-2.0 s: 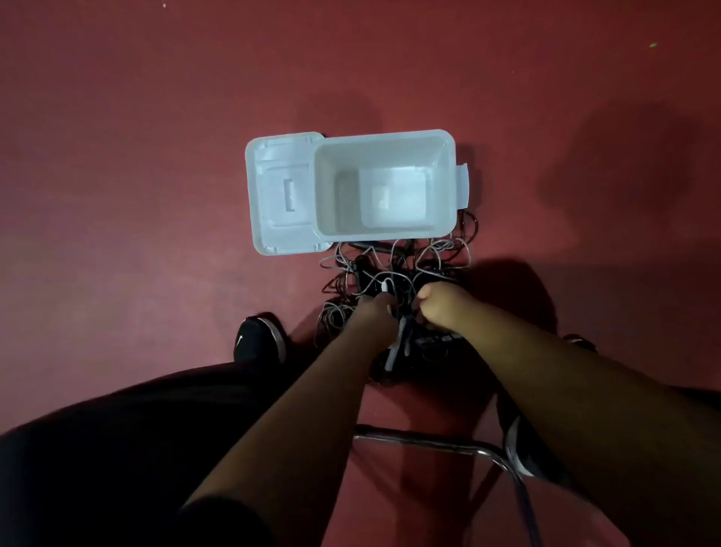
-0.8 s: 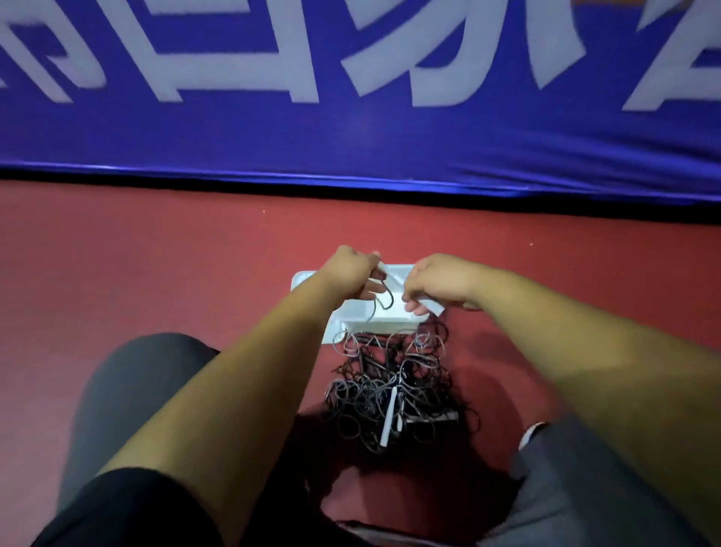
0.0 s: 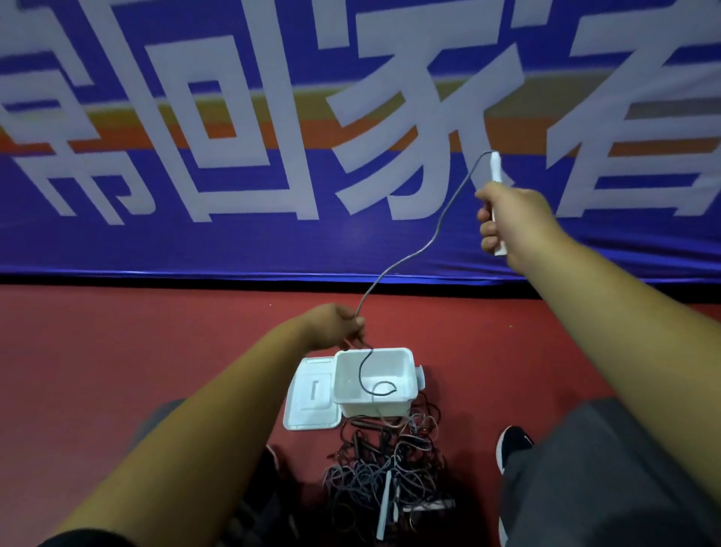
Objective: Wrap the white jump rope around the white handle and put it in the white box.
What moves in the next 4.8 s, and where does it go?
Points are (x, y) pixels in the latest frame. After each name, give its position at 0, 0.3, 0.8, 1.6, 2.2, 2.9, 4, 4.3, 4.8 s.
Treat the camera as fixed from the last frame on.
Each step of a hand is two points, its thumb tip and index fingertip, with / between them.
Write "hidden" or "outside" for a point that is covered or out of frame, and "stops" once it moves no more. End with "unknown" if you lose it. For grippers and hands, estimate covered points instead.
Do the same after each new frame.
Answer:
white-handled jump rope with gray cord: (451, 226) (420, 303) (394, 315) (403, 308) (451, 291) (406, 331) (439, 296) (438, 304) (392, 344)
left hand: (362, 319)/(361, 338) (382, 258)/(391, 280) (360, 265)/(375, 280) (363, 322)/(378, 316) (380, 378)/(387, 384) (361, 291)/(370, 289) (388, 370)/(399, 375) (388, 347)/(392, 356) (342, 285)/(348, 284)
right hand: (479, 198)/(479, 204) (412, 304)/(417, 307) (378, 311)/(380, 314) (386, 290)/(385, 297) (445, 269)/(444, 272) (391, 330)/(386, 334) (430, 274)/(428, 275) (429, 288)/(424, 289) (386, 354)/(377, 357)

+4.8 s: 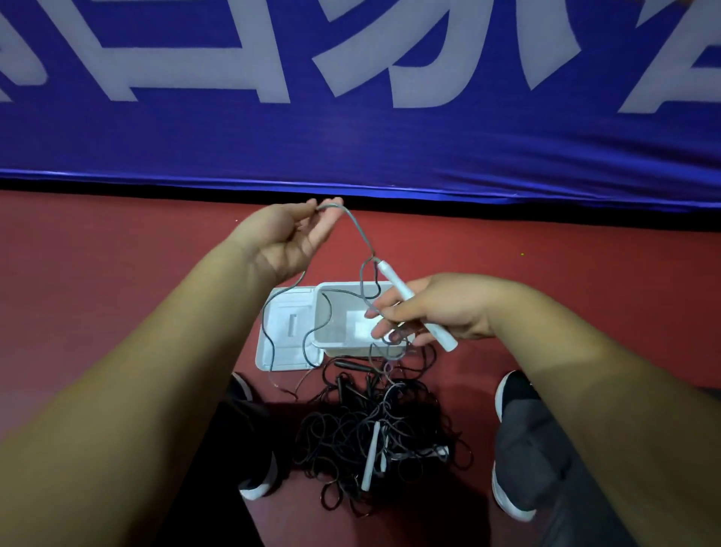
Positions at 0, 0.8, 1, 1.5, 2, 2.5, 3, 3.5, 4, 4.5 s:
white-handled jump rope with gray cord: (397, 300) (442, 251) (468, 241) (442, 299) (410, 279) (408, 272) (454, 245) (470, 241) (453, 296) (430, 274)
left hand: (320, 206)/(330, 205) (379, 339)/(405, 329) (379, 340)/(394, 338) (390, 257)/(395, 269) (324, 216)/(331, 213) (328, 214)/(346, 212) (390, 321)/(386, 295) (396, 333)/(404, 331) (403, 240)/(413, 248) (356, 251)/(370, 237)
right hand: (387, 315)/(373, 317) (422, 214)/(409, 210) (454, 194)/(445, 191) (432, 304)/(416, 302) (397, 267)/(391, 272) (386, 250)/(385, 258) (435, 207)/(437, 206) (457, 198)/(457, 199) (441, 306)/(417, 298) (410, 250)/(403, 260)

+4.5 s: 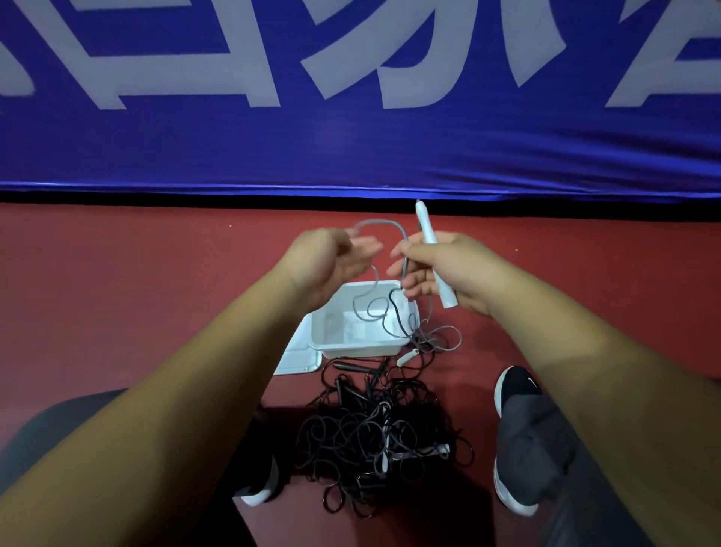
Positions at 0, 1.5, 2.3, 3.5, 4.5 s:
white-handled jump rope with gray cord: (424, 273) (424, 302) (408, 277) (415, 238) (417, 249)
left hand: (349, 252)/(363, 237) (367, 267)/(377, 268) (364, 248)/(383, 249) (394, 212)/(389, 221) (392, 221)/(391, 233)
right hand: (402, 249)/(396, 260) (388, 284)/(395, 306) (379, 291)/(402, 280) (385, 252)/(393, 245) (386, 276)/(411, 278)

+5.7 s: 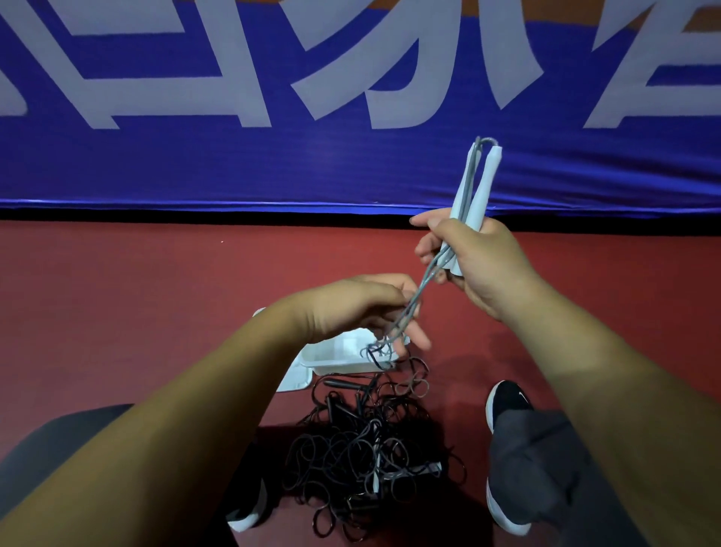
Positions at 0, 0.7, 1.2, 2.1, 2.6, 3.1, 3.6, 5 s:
white-handled jump rope with gray cord: (466, 220) (448, 241) (389, 335) (429, 262) (437, 262) (432, 288) (458, 239) (426, 268)
left hand: (408, 297)/(416, 313) (365, 252)/(350, 244) (389, 290)/(382, 278) (370, 295)/(350, 301) (358, 338)/(359, 324) (378, 290)/(384, 287) (345, 270)/(347, 266) (388, 296)/(390, 273)
right hand: (432, 224)/(414, 226) (421, 255)/(407, 255) (406, 379)/(378, 361) (424, 290)/(420, 273) (432, 289)/(425, 273) (434, 319)/(425, 306) (441, 264)/(431, 250) (429, 289)/(427, 283)

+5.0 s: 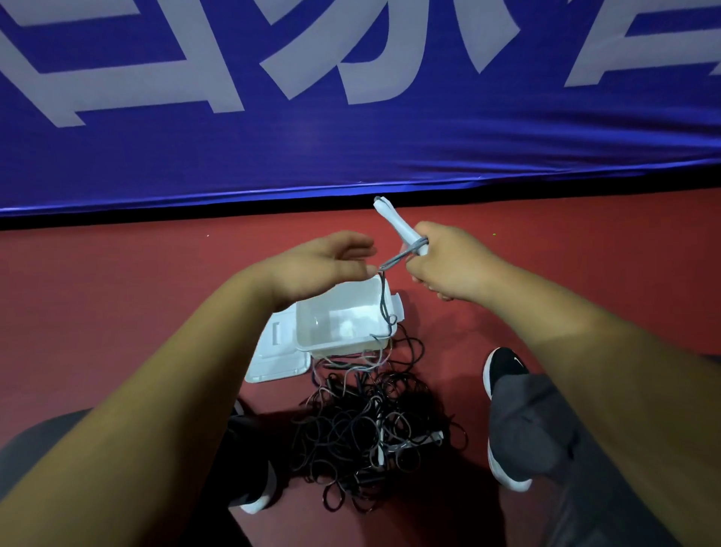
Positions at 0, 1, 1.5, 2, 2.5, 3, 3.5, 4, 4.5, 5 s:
white-handled jump rope with gray cord: (410, 240) (406, 237) (387, 245) (384, 242) (387, 247) (393, 238) (390, 243) (389, 233) (405, 235) (402, 231)
left hand: (373, 271)/(374, 248) (388, 246)/(388, 253) (388, 222)/(377, 237) (373, 209)/(366, 221) (372, 220)/(340, 235) (372, 215)/(381, 219) (359, 228)/(371, 216) (364, 212)/(359, 226) (386, 250)/(387, 273) (383, 260)/(381, 280)
right hand: (414, 260)/(412, 255) (408, 262)/(401, 252) (382, 275)/(381, 248) (389, 271)/(382, 261) (397, 270)/(405, 263) (395, 267)/(388, 259) (393, 268)/(386, 261) (386, 269)/(379, 262) (403, 263)/(396, 258) (394, 226)/(398, 239)

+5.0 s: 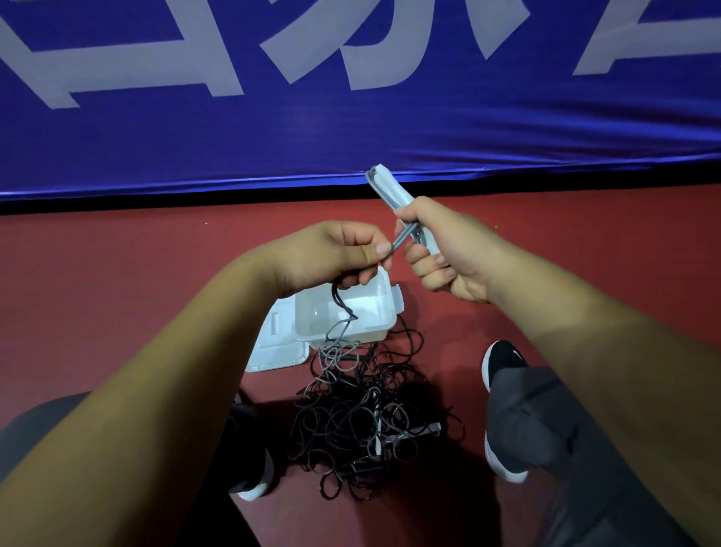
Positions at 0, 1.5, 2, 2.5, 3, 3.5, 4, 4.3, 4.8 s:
white-handled jump rope with gray cord: (406, 219) (374, 321) (391, 284) (388, 236) (405, 221) (412, 210) (381, 241) (377, 304) (402, 269)
left hand: (385, 248)/(384, 270) (395, 258)/(405, 250) (376, 264)/(399, 263) (353, 271)/(352, 280) (384, 288)/(368, 280) (384, 267)/(386, 283) (357, 259)/(366, 271) (368, 252)/(384, 245) (375, 278)/(378, 291)
right hand: (398, 214)/(401, 227) (401, 365)/(400, 359) (401, 312)/(398, 310) (374, 257)/(380, 253) (398, 207)/(404, 231) (404, 203)/(400, 216) (390, 273)/(404, 275) (405, 340)/(396, 338) (419, 291)/(412, 285)

